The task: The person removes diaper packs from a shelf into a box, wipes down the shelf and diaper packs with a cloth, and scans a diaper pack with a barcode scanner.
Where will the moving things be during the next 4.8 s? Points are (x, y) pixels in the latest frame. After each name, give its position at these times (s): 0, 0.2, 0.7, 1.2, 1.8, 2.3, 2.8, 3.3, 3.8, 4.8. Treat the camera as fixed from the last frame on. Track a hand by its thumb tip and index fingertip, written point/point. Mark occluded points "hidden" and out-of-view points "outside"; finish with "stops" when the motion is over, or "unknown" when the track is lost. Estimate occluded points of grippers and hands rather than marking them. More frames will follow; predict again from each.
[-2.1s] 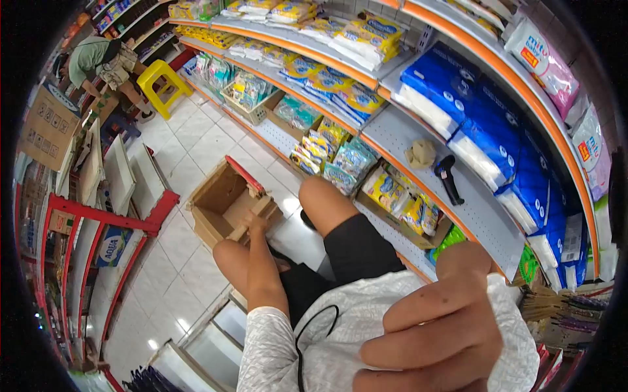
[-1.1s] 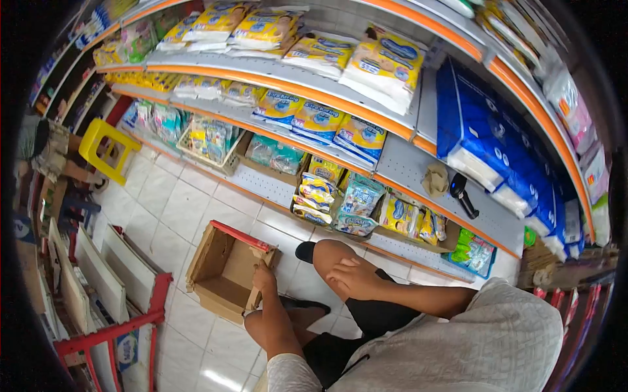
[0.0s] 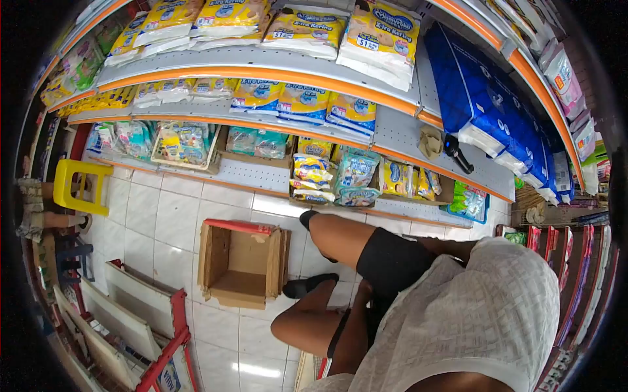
stack of large yellow diaper packs: (381, 41) (381, 41) (381, 41) (364, 31) (343, 183) (236, 257) (248, 248) (255, 253) hidden hidden
small bunch of yellow diaper packs: (304, 32) (304, 32) (304, 32) (304, 32) (304, 32) (304, 32) (304, 31) (232, 201) (234, 247) (255, 250)
left hand: (379, 272)/(378, 274) (364, 269)/(363, 271) (316, 256)/(314, 261) (280, 247)/(277, 247) (278, 274)/(270, 250) (232, 277)/(230, 261) (244, 255)/(244, 251) (248, 258)/(249, 259) (239, 265)/(232, 254) (260, 257)/(259, 260)
right hand: (422, 251)/(419, 245) (413, 242)/(411, 236) (406, 199)/(405, 181) (375, 24)/(373, 27) (379, 199)/(361, 163) (287, 206)/(286, 164) (318, 29)/(349, 19) (254, 197)/(250, 172) (243, 246)/(236, 226) (245, 5)/(255, 10)

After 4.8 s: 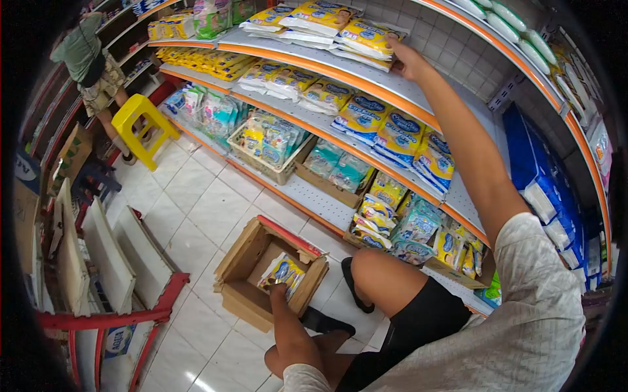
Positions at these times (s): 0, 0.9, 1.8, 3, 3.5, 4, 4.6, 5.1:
small bunch of yellow diaper packs: (283, 273) (283, 277) (288, 264) (251, 280) (236, 293) (256, 258) (252, 252) (260, 251)
stack of yellow diaper packs: (370, 43) (378, 49) (378, 48) (276, 240) (273, 248) (284, 261) (295, 274) (295, 274)
stack of yellow diaper packs: (318, 24) (318, 24) (318, 24) (318, 24) (318, 24) (318, 24) (318, 24) (307, 32)
left hand: (285, 282)/(283, 284) (283, 280)/(284, 284) (291, 267)/(273, 269) (250, 291)/(250, 283) (234, 304)/(235, 295) (246, 273)/(243, 262) (243, 267)/(245, 260) (251, 265)/(247, 253)
right hand: (382, 38)/(384, 47) (393, 45)/(391, 47) (390, 47)/(387, 50) (283, 240)/(280, 217) (281, 249)/(276, 224) (289, 269)/(292, 260) (348, 35)/(351, 50) (316, 16)/(329, 23)

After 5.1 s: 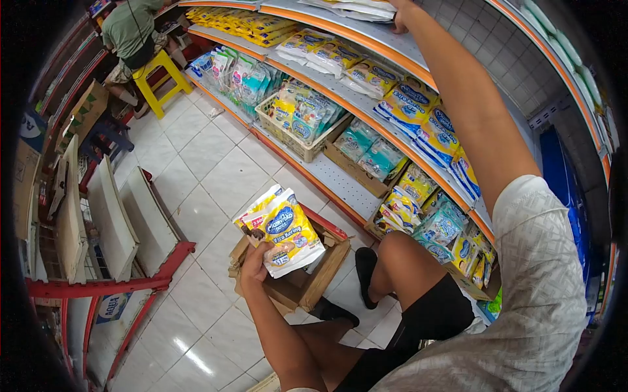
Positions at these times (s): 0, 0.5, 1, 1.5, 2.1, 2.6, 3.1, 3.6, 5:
small bunch of yellow diaper packs: (282, 231) (278, 232) (274, 230) (261, 232) (214, 246) (230, 231) (238, 222) (245, 212) (241, 218)
stack of yellow diaper packs: (365, 9) (379, 6) (390, 6) (412, 17) (291, 258) (295, 251) (301, 252) (301, 252) hidden
thin stack of yellow diaper packs: outside outside outside outside outside outside outside outside (295, 258)
left hand: (270, 245)/(266, 231) (268, 246)/(264, 232) (265, 244)/(259, 229) (253, 249)/(254, 237) (213, 265)/(211, 249) (229, 249)/(227, 234) (235, 242)/(235, 228) (241, 228)/(240, 216) (238, 234)/(235, 222)
right hand: outside/(388, 5) outside/(395, 4) (407, 0)/(406, 14) (436, 26)/(422, 27) (296, 256)/(302, 234) (295, 257)/(295, 249) outside outside (307, 256)/(310, 235)

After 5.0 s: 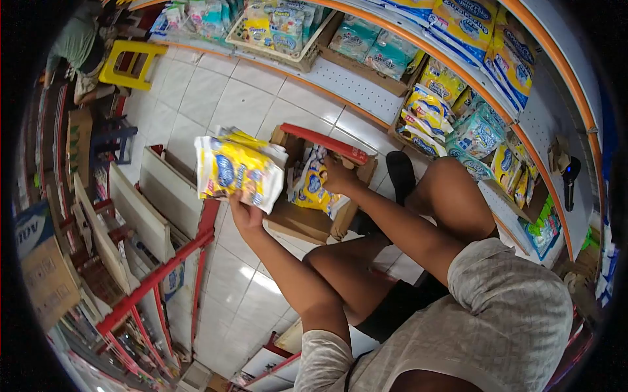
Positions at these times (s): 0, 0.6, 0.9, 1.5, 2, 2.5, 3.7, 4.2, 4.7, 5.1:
small bunch of yellow diaper packs: (240, 171) (282, 176) (304, 185) (308, 191) (305, 188) (304, 185) (306, 184) (304, 197) (421, 173) (346, 150)
thin stack of yellow diaper packs: (317, 183) (323, 188) (330, 161) (330, 161) (330, 161) (330, 161) hidden hidden hidden hidden
beige cloth: (558, 155) (558, 155) (558, 155) (558, 155) (558, 155) (558, 155) (558, 155) (564, 153) (523, 207) (520, 204)
left hand: (240, 190)/(237, 175) (273, 193)/(275, 185) (296, 199)/(300, 192) (302, 202)/(297, 196) (298, 202)/(291, 197) (299, 202)/(296, 200) (316, 195)/(286, 204) (302, 216)/(293, 202) (394, 197)/(415, 175) (314, 162)/(333, 143)
right hand: (326, 183)/(326, 157) (315, 186)/(310, 173) (350, 194)/(348, 194) (382, 220)/(383, 209) (381, 221)/(382, 216) (415, 263)/(414, 257) (547, 225)/(556, 216) (565, 159)/(565, 147) (517, 220)/(522, 187) (548, 195)/(529, 173)

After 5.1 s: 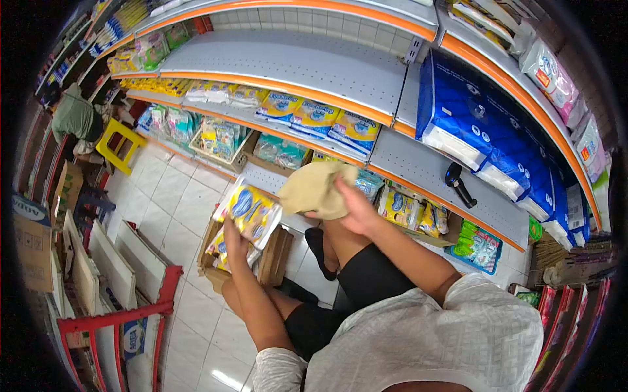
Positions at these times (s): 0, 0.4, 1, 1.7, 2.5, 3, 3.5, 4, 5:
open cardboard box with red tape: (245, 253) (245, 253) (245, 253) (245, 253) (232, 250) (196, 225) (171, 203) stops
small bunch of yellow diaper packs: (249, 212) (237, 239) (173, 216) stops
beige cloth: (316, 190) (381, 88) (348, 55) (328, 53) (352, 72) (348, 75) (345, 76) stops
left hand: (225, 214)/(239, 206) (214, 243)/(217, 244) (294, 189)/(298, 186) (292, 187)/(298, 185) (251, 262)/(256, 257) (209, 236)/(213, 234) (280, 249)/(280, 248) (348, 306)/(346, 300) (287, 273)/(283, 277)
right hand: (336, 176)/(321, 173) (364, 93)/(383, 76) (336, 53)/(351, 62) (316, 39)/(330, 45) (356, 59)/(358, 66) (353, 59)/(355, 68) (352, 63)/(353, 75) (343, 64)/(345, 73) (349, 77)/(349, 75)

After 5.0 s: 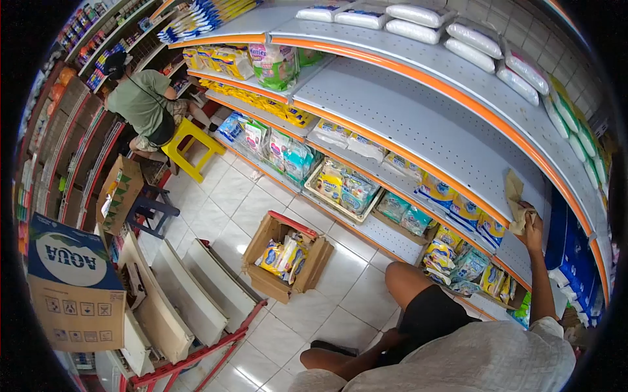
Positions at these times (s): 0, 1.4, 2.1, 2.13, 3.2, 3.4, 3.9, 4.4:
beige cloth: (517, 203) (446, 294) hidden hidden hidden hidden hidden hidden
dark gray stool: hidden (419, 323) (369, 314) (368, 314) (388, 340) (381, 339) (354, 311) (348, 313)
left hand: (410, 335)/(398, 334) (366, 295)/(364, 286) unknown
right hand: (527, 212)/(524, 204) (475, 266)/(463, 271) (431, 329)/(432, 327) (432, 327)/(432, 325) (398, 362)/(393, 367) (395, 359)/(389, 363) (352, 375)/(356, 373) (359, 371)/(364, 370)

